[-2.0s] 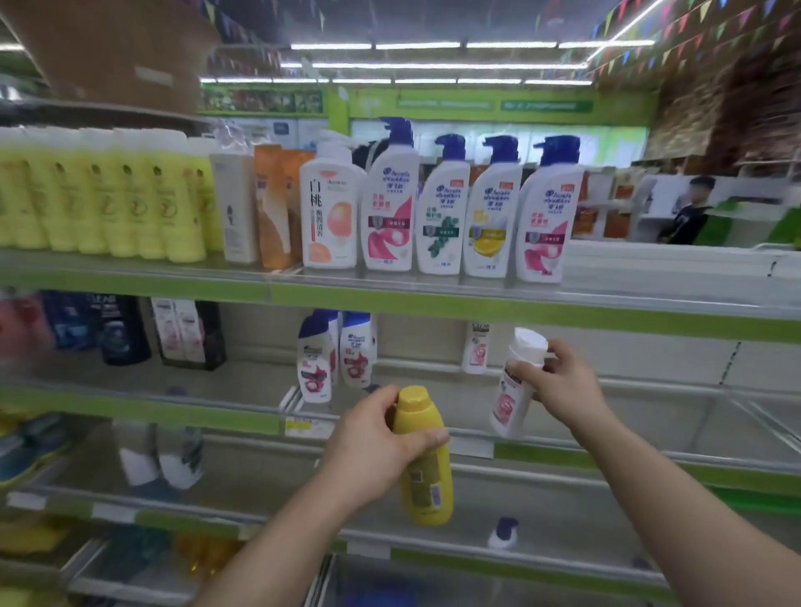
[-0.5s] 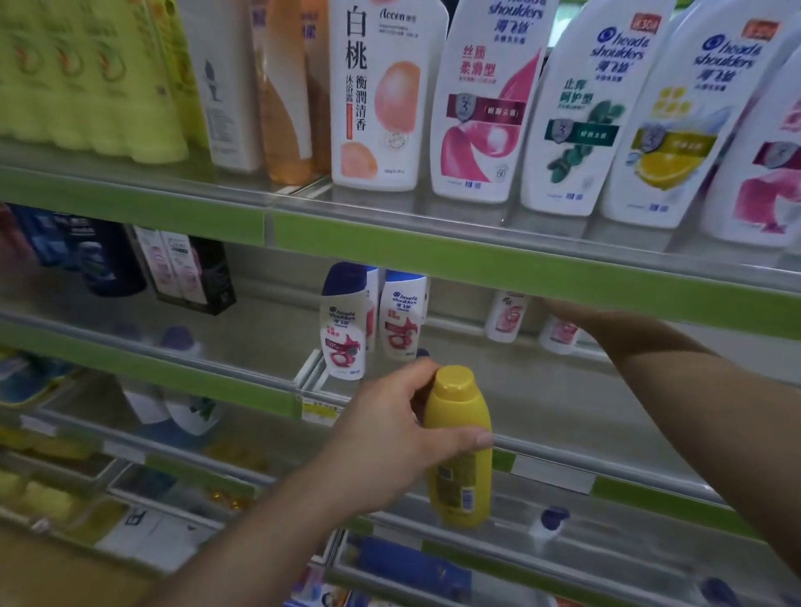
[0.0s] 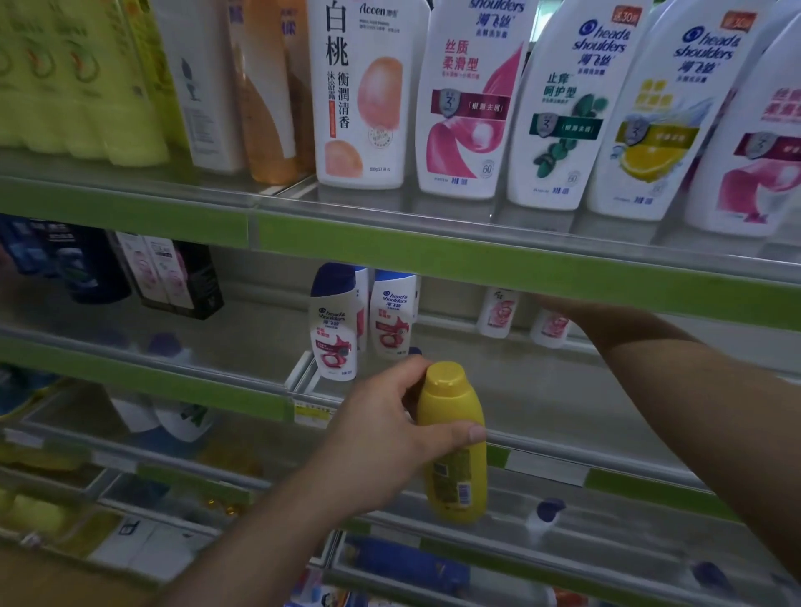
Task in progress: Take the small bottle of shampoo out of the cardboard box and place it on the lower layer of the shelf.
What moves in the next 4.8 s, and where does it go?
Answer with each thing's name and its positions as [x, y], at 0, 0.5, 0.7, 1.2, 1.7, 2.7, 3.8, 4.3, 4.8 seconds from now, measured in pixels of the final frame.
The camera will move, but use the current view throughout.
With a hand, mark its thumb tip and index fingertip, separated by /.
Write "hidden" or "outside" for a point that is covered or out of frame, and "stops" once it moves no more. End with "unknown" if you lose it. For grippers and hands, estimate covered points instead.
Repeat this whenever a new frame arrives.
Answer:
white and pink Clear shampoo bottle: hidden [553, 322] [555, 321] [527, 324] [506, 321] stops
small yellow shampoo bottle: [452, 442] [475, 434] [477, 435] [463, 431] [467, 431] [560, 399] [589, 361] [544, 326] [539, 320]
left hand: [485, 424]/[464, 384] [505, 421]/[481, 390] [507, 423]/[486, 391] [492, 415]/[472, 383] [492, 414]/[473, 380] [605, 386]/[560, 351] [562, 341]/[563, 316] [476, 402]/[484, 382] [481, 448]/[493, 437]

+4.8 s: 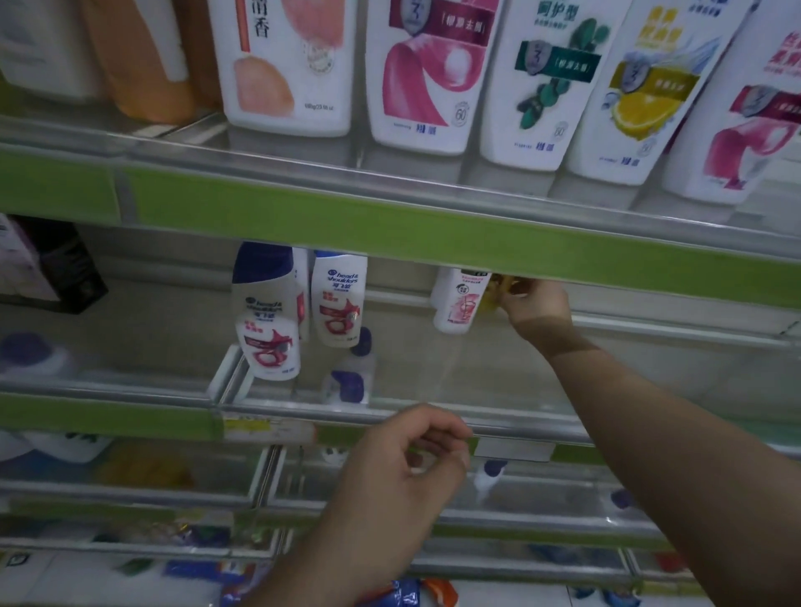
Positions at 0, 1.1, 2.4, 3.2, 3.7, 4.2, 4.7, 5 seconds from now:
small yellow shampoo bottle: [496, 292] [508, 276] stops
left hand: [462, 455]/[478, 443] [501, 520]/[497, 503] outside outside outside outside outside outside
right hand: [492, 293]/[502, 294] [584, 452]/[575, 453] outside outside outside outside outside outside

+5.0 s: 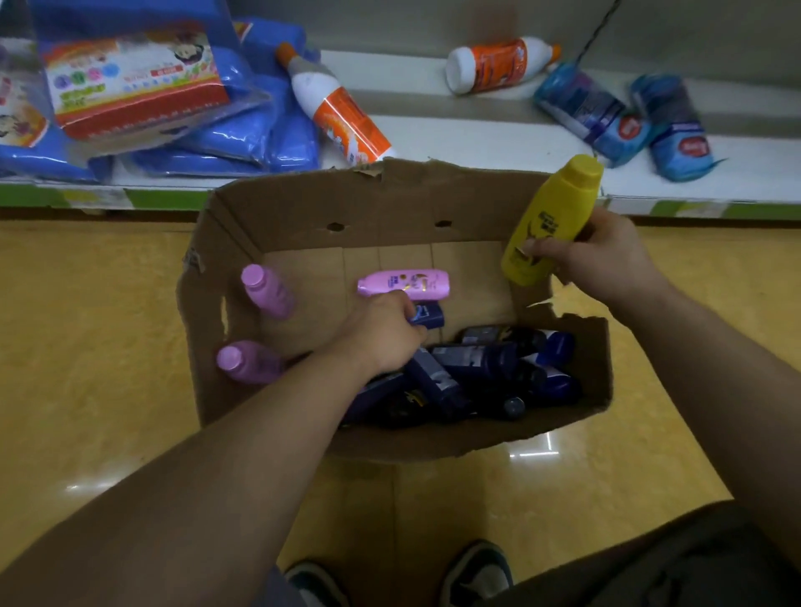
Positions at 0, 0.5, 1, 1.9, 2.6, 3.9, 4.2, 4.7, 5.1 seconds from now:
small yellow shampoo bottle: [551, 221] [630, 211] [694, 208] outside hidden hidden hidden hidden hidden
small white Head & Shoulders bottle with blue cap: [546, 345] [546, 345] [547, 336] [494, 268] outside hidden hidden hidden hidden
left hand: [424, 329]/[419, 318] [571, 400]/[592, 358] [569, 394]/[566, 347] [540, 282]/[528, 226] unknown
right hand: [524, 241]/[543, 219] [573, 226]/[590, 210] [578, 219]/[596, 203] [540, 183]/[561, 169] unknown

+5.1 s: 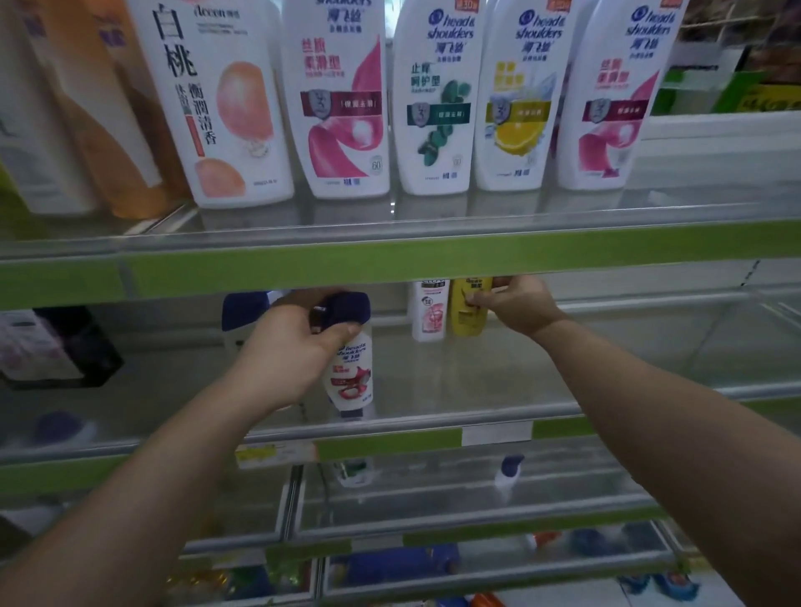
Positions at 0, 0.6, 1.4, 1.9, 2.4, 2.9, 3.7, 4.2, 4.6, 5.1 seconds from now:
small white Head & Shoulders bottle with blue cap: [347, 352] [337, 342] [326, 342] [321, 341] [316, 341] stops
small white Head & Shoulders bottle with blue cap: [243, 323] [243, 323] [273, 365] [264, 348] [264, 346] [257, 349] stops
left hand: [354, 321]/[354, 297] [345, 308]/[323, 332] [288, 305]/[267, 340] [263, 365]/[231, 346] [253, 367]/[236, 346] [323, 405]/[312, 393] outside outside outside outside
right hand: [468, 301]/[474, 289] [354, 374]/[368, 342] [324, 368]/[334, 349] [318, 368]/[328, 349] [305, 375]/[322, 349] [396, 382]/[405, 380] outside outside outside outside

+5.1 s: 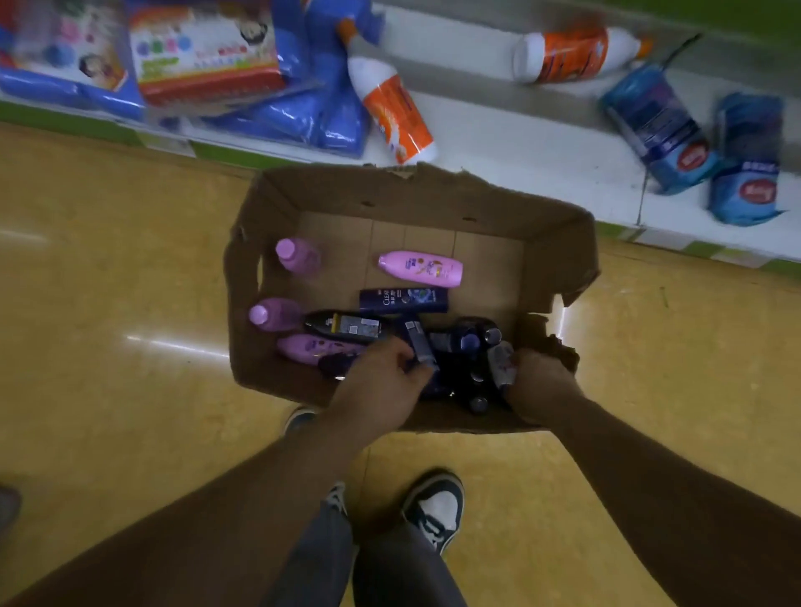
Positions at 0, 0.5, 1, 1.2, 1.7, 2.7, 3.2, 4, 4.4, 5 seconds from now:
small white Head & Shoulders bottle with blue cap: [502, 365] [527, 380] [587, 416] hidden hidden hidden hidden hidden hidden hidden
left hand: [430, 361]/[417, 357] [451, 399]/[441, 386] [563, 475]/[565, 386] outside unknown
right hand: [506, 379]/[511, 369] [513, 378]/[511, 373] [611, 430]/[634, 414] unknown

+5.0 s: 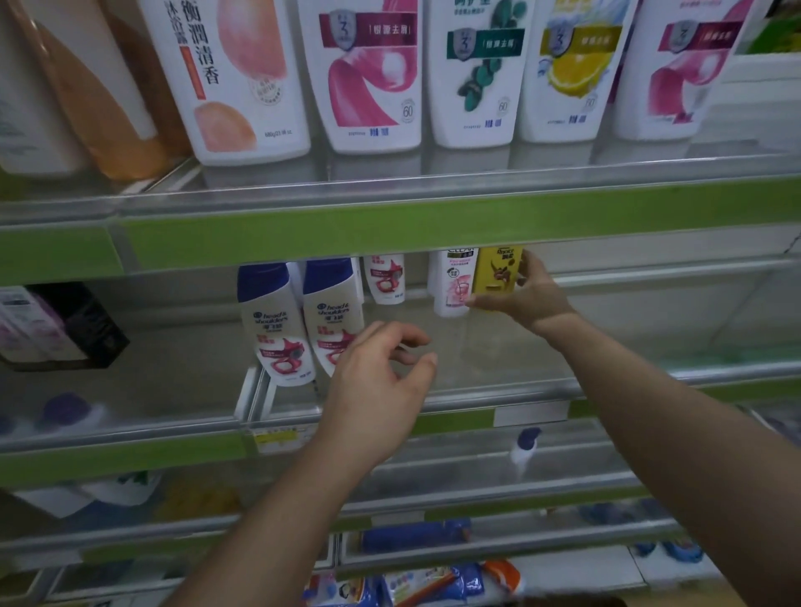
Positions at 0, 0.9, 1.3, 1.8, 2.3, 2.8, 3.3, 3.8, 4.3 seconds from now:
white and pink Clear shampoo bottle: [456, 282] [432, 281] [432, 280] [433, 278] [437, 264] [437, 264] [437, 264] hidden hidden
small yellow shampoo bottle: [497, 273] [473, 274] [472, 274] [475, 276] [484, 262] [484, 262] [484, 262] hidden hidden
left hand: [430, 350]/[431, 334] [424, 355]/[423, 339] [434, 360]/[433, 344] [459, 322]/[435, 290] [494, 310]/[465, 305] [762, 514]/[719, 497] outside outside outside
right hand: [463, 302]/[507, 258] [432, 290]/[457, 267] [444, 291]/[470, 264] [456, 291]/[486, 275] [551, 301]/[555, 306] outside outside outside outside

